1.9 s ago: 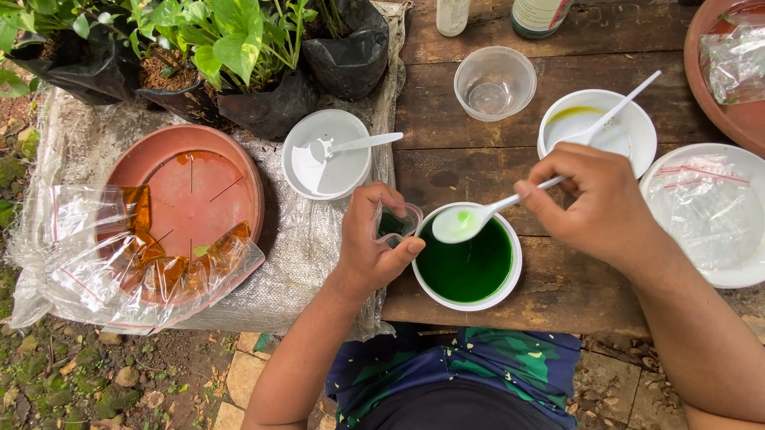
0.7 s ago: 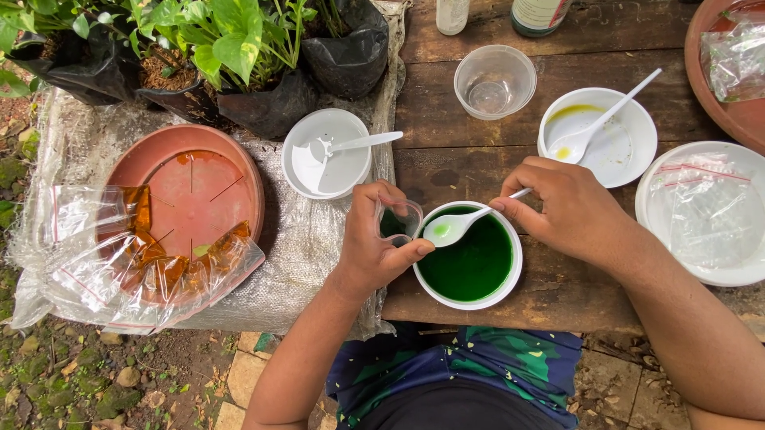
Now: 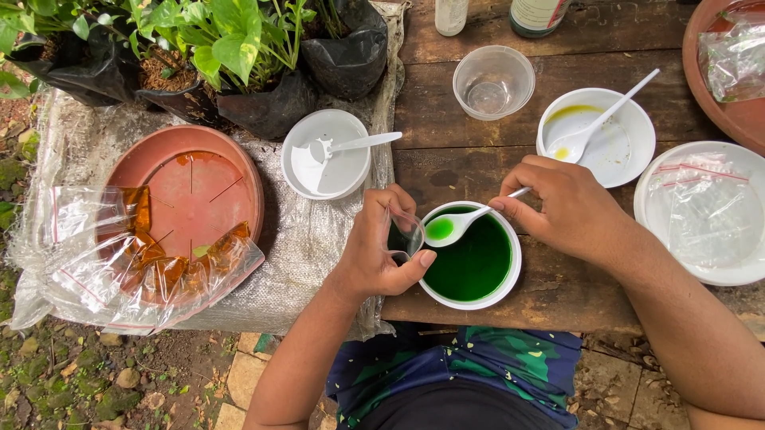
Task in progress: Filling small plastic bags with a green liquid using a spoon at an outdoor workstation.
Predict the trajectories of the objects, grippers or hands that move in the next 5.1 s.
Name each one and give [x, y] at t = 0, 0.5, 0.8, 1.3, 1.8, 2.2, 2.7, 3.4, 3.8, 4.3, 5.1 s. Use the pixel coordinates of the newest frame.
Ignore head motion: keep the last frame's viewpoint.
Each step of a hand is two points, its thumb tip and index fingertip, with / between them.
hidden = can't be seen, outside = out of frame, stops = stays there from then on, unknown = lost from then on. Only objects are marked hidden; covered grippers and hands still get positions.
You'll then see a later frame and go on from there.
white plastic spoon with green residue: [473, 215] [491, 191] [479, 203] [463, 217] [467, 216] [493, 197] [477, 231] [476, 219] [475, 216] [476, 216] [495, 187]
left hand: [430, 251]/[398, 216] [432, 245]/[404, 213] [443, 250]/[412, 212] [447, 253]/[412, 217] [444, 250]/[411, 214] [432, 240]/[402, 208] [432, 240]/[403, 210] [431, 239]/[403, 210] [432, 239]/[403, 210] [432, 239]/[403, 210] [438, 243]/[407, 212]
right hand: [493, 204]/[507, 200] [526, 183]/[536, 180] [516, 207]/[529, 193] [496, 224]/[517, 205] [505, 220]/[519, 205] [521, 185]/[535, 186] [494, 223]/[505, 216] [492, 211]/[507, 205] [494, 209]/[508, 204] [496, 208]/[513, 201] [526, 187]/[538, 183]

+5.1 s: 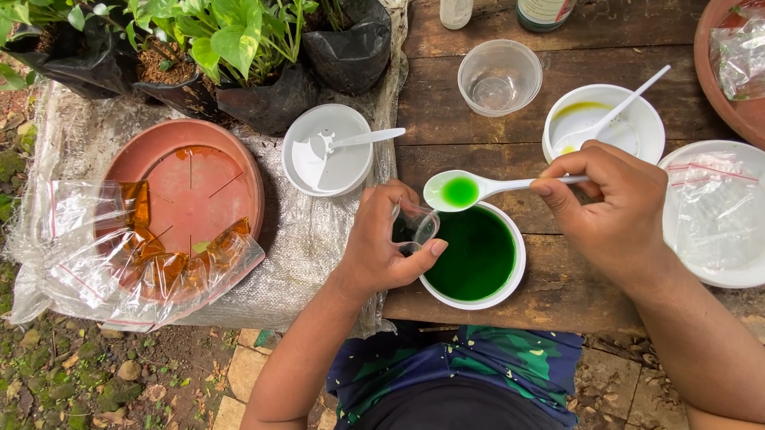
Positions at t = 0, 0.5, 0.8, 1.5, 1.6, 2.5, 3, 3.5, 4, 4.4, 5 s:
white plastic spoon with green residue: [500, 186] [471, 214] [467, 220] [503, 184] [509, 194] [480, 226] [480, 220] [479, 218] [487, 207] [494, 186] [463, 220]
left hand: [440, 243]/[409, 211] [447, 249]/[418, 213] [444, 247]/[413, 216] [432, 239]/[401, 211] [426, 234]/[397, 208] [430, 241]/[402, 211] [431, 240]/[403, 212] [431, 240]/[403, 212] [433, 243]/[403, 212] [440, 248]/[408, 213] [445, 248]/[412, 219]
right hand: [531, 187]/[543, 182] [505, 223]/[520, 206] [497, 227]/[519, 209] [537, 184]/[549, 180] [543, 186]/[555, 185] [498, 216]/[510, 212] [498, 213]/[513, 208] [499, 210]/[514, 205] [512, 198]/[523, 194] [525, 188]/[536, 185] [495, 228]/[513, 213]

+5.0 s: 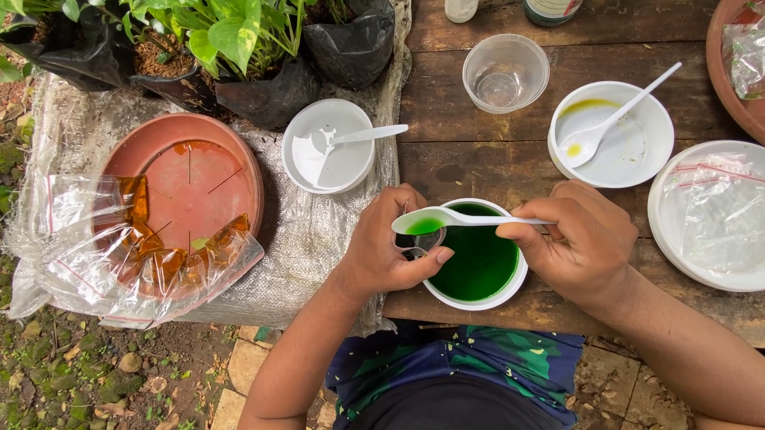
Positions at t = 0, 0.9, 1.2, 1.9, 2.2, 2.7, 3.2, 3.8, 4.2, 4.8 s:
white plastic spoon with green residue: [469, 220] [518, 200] [491, 242] [491, 237] [494, 233] [484, 214] [481, 218] [482, 215] stops
small clear zip bag: [420, 239] [401, 213] [404, 206] [404, 199] [409, 206] [409, 205] [423, 195] stops
left hand: [449, 249]/[416, 219] [426, 224]/[400, 198] [429, 216]/[407, 186] [428, 218]/[406, 187] [433, 223]/[410, 191] [433, 225]/[408, 190] [447, 220]/[423, 180] [440, 220]/[418, 178] stops
right hand: [502, 230]/[519, 213] [540, 206]/[549, 200] [518, 248]/[519, 244] [526, 240]/[515, 239] [533, 230]/[522, 231] [510, 192]/[510, 204] [501, 203]/[498, 209] [503, 200]/[500, 205] stops

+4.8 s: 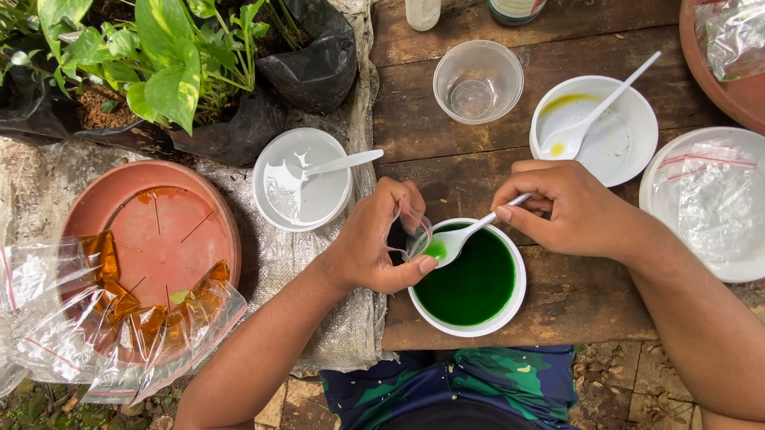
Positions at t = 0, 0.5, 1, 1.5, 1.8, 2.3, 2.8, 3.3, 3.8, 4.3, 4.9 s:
white plastic spoon with green residue: [475, 227] [484, 222] [506, 188] [471, 217] [462, 225] [505, 185] [480, 252] [477, 236] [477, 232] [478, 233] [493, 214]
left hand: [432, 257]/[405, 216] [433, 257]/[405, 215] [448, 267]/[417, 208] [447, 268]/[419, 213] [441, 271]/[407, 215] [427, 253]/[390, 210] [425, 253]/[395, 213] [427, 252]/[396, 213] [428, 252]/[396, 214] [428, 249]/[397, 213] [437, 257]/[399, 210]
right hand: [495, 211]/[493, 216] [513, 205]/[508, 207] [552, 178]/[547, 170] [514, 217]/[516, 200] [513, 225]/[512, 207] [550, 176]/[546, 175] [504, 226]/[502, 234] [500, 218]/[499, 225] [500, 216]/[500, 222] [503, 214]/[501, 221] [528, 198]/[523, 202]

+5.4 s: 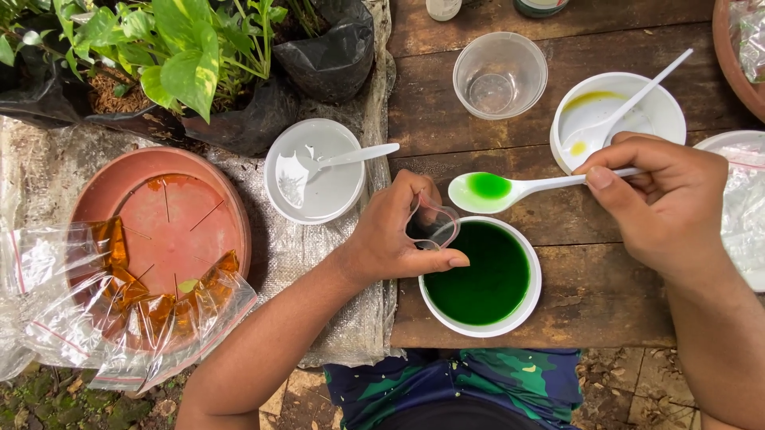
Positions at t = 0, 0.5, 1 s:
white plastic spoon with green residue: [535, 185] [496, 211] [487, 223]
right hand: [587, 165]/[582, 171] [547, 214]/[550, 199] [542, 231]/[548, 210]

